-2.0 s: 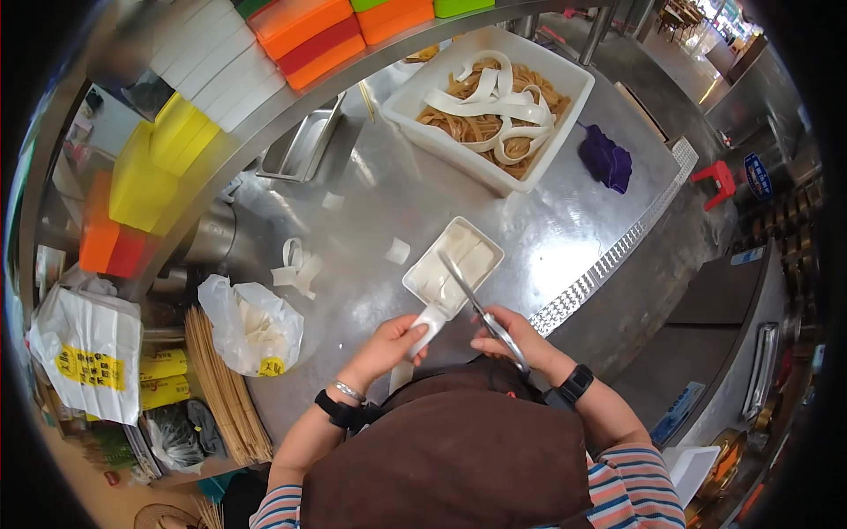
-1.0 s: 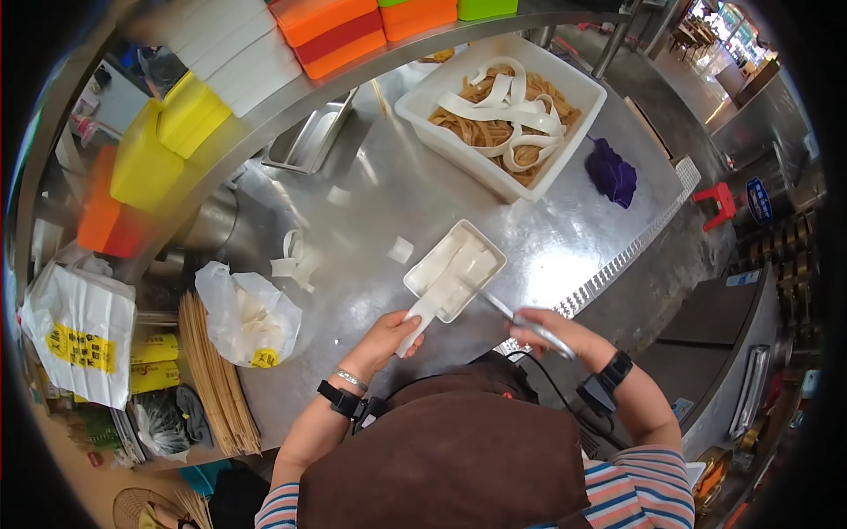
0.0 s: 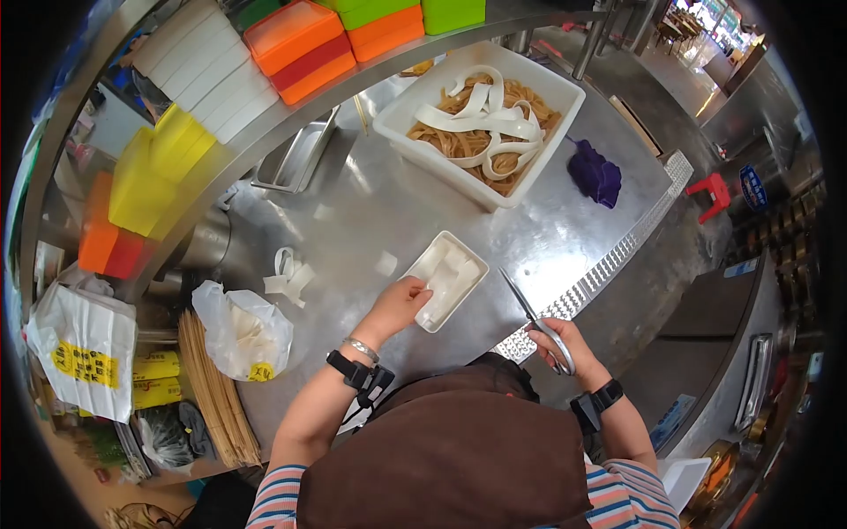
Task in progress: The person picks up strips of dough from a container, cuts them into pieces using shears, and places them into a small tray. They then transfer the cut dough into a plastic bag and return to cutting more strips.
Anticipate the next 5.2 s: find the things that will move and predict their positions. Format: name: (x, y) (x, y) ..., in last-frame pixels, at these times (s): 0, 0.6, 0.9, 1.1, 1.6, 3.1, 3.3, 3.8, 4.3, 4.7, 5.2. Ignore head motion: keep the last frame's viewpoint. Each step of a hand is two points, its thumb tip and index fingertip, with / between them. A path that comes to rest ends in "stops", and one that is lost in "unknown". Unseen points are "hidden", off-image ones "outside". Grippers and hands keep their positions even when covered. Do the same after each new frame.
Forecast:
metal shears: (536, 321) (515, 229) stops
bunch of cut white dough pieces: (447, 279) (447, 279) (422, 287) (426, 290) (431, 289) (232, 343) (222, 353) (233, 343) stops
translucent plastic bag with yellow label: (244, 332) (244, 332) (244, 332) (244, 332) (244, 332) (211, 359) (220, 353) (234, 341) stops
long white dough strip: (476, 106) (476, 106) (476, 106) (476, 106) (476, 106) (476, 106) (476, 106) (476, 106) (476, 106) (467, 112) (345, 201)
left hand: (428, 293)/(429, 294) (363, 341)/(366, 335) (354, 351)/(358, 345) (353, 353)/(358, 347) (354, 368)/(355, 361) (155, 397)/(152, 385) (166, 394)/(161, 384) (191, 403)/(182, 394) (329, 350)/(328, 346) (338, 355)/(337, 353) (417, 273)/(397, 224)
right hand: (529, 334)/(528, 337) (489, 276)/(467, 242) (442, 277)/(418, 264) (444, 277)/(420, 265) (451, 280)/(443, 278) (231, 333)/(213, 327) (227, 348)/(206, 341) (430, 268)/(429, 256) (486, 152)/(484, 148) (474, 131)/(476, 132) (335, 199)/(319, 196)

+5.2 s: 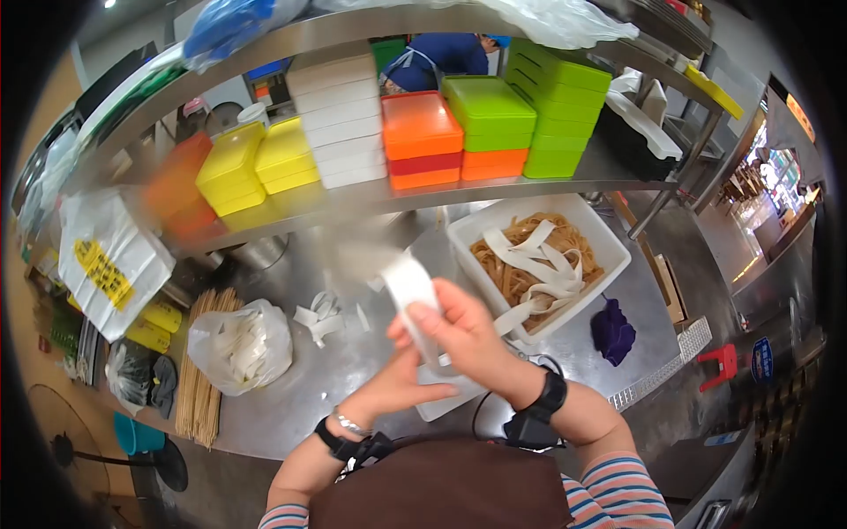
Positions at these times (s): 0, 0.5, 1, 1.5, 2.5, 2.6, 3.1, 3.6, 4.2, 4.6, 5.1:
metal shears: (540, 362) (540, 362) (540, 362) (540, 362) (510, 370) (503, 379) (462, 448) (450, 432) (457, 432) (443, 384) (484, 354)
long white dough strip: (417, 302) (377, 353) (404, 372) (418, 385) (432, 390) (426, 391) (417, 396) (417, 403) (407, 408) (423, 412) (424, 395)
left hand: (442, 373)/(442, 330) (308, 385)/(314, 368) (387, 395)/(391, 399) (403, 393)/(402, 402) (408, 399)/(411, 406) (408, 399)/(411, 406) (413, 397)/(415, 407) (412, 405)/(415, 414) (406, 408)/(409, 417) (418, 415)/(424, 419) (408, 401)/(408, 411)
right hand: (420, 307)/(406, 296) (473, 310)/(458, 306) (429, 343)/(412, 350) (533, 383)/(539, 368) (514, 394)/(524, 371) (501, 398)/(512, 381) (460, 456)/(458, 461) (444, 437)/(445, 446) (448, 444)/(450, 442) (431, 410)/(441, 389) (477, 369)/(492, 353)

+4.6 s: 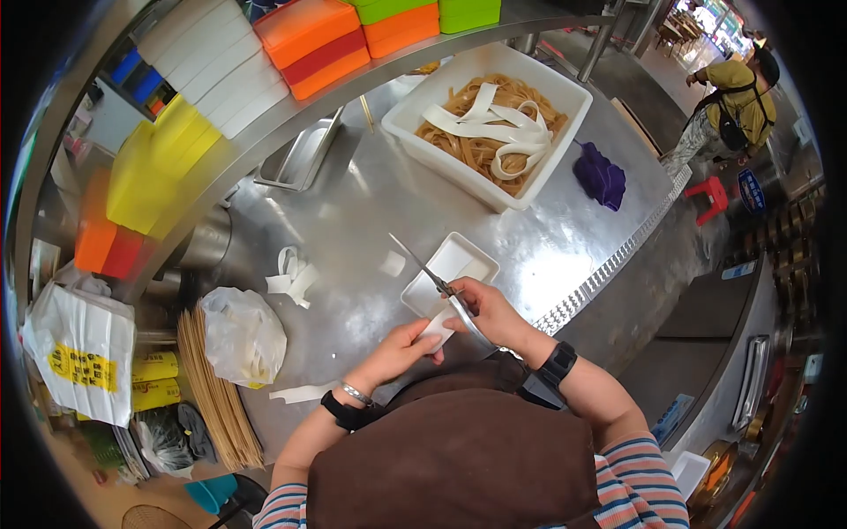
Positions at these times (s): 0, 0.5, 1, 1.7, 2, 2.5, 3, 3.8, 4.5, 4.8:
metal shears: (446, 290) (476, 239) (499, 345) (480, 305) (456, 281) (512, 283) (479, 336) (478, 256) (520, 342) (495, 349)
long white dough strip: (438, 329) (432, 310) (424, 317) (429, 330) (439, 332) (432, 317) (428, 331) (444, 320) (442, 322) (438, 334)
left hand: (434, 335)/(443, 336) (418, 323)/(423, 334) (419, 317)/(426, 325) (428, 328)/(434, 338) (436, 345)/(439, 349) (425, 328)/(433, 339) (427, 330)/(436, 341) (433, 333)/(439, 341) stops
right hand: (446, 324)/(446, 296) (475, 258)/(484, 235) (498, 353)/(503, 361) (465, 337)/(467, 316) (455, 312)/(458, 285) (503, 298)/(508, 288) (478, 346)/(484, 354) (468, 285)/(473, 261) (521, 354)/(521, 357) (495, 359)/(499, 368)

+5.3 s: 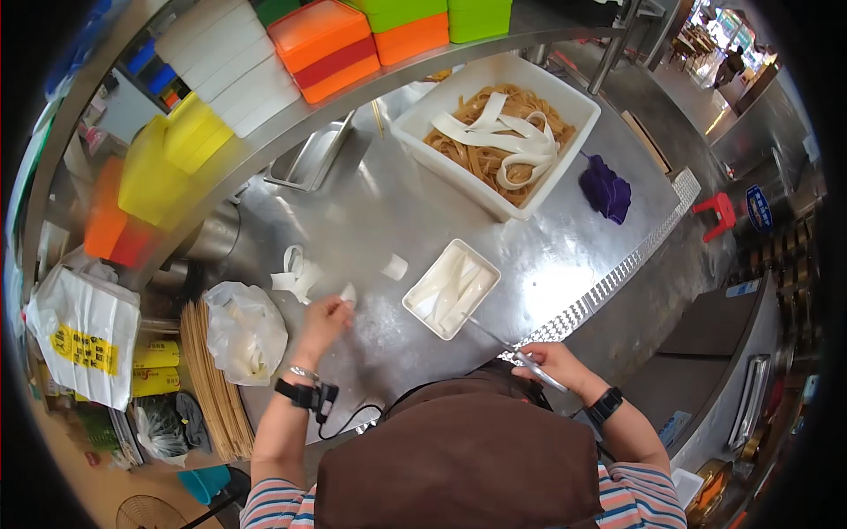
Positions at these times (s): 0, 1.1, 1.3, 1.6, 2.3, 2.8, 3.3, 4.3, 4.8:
metal shears: (516, 353) (510, 245) (510, 245) (510, 245) (510, 245) (510, 245) (511, 247) (512, 252) (513, 348)
long white dough strip: (528, 155) (528, 137) (527, 134) (519, 123) (343, 282) (356, 313) (364, 286) (417, 333) (419, 334)
left hand: (354, 308)/(355, 309) (374, 350)/(375, 343) (369, 352)/(371, 346) (368, 329)/(372, 323) (190, 308)/(216, 276) (196, 387)/(208, 393) (379, 306)/(360, 268) (419, 328)/(422, 343) (423, 323)/(427, 335)
right hand: (515, 374)/(515, 364) (513, 156)/(509, 154) (512, 144)/(508, 144) (529, 112)/(520, 94) (314, 286)/(284, 273) (464, 197)/(445, 184) (413, 246)/(379, 227) (532, 277)/(532, 254) (518, 362)/(512, 368)

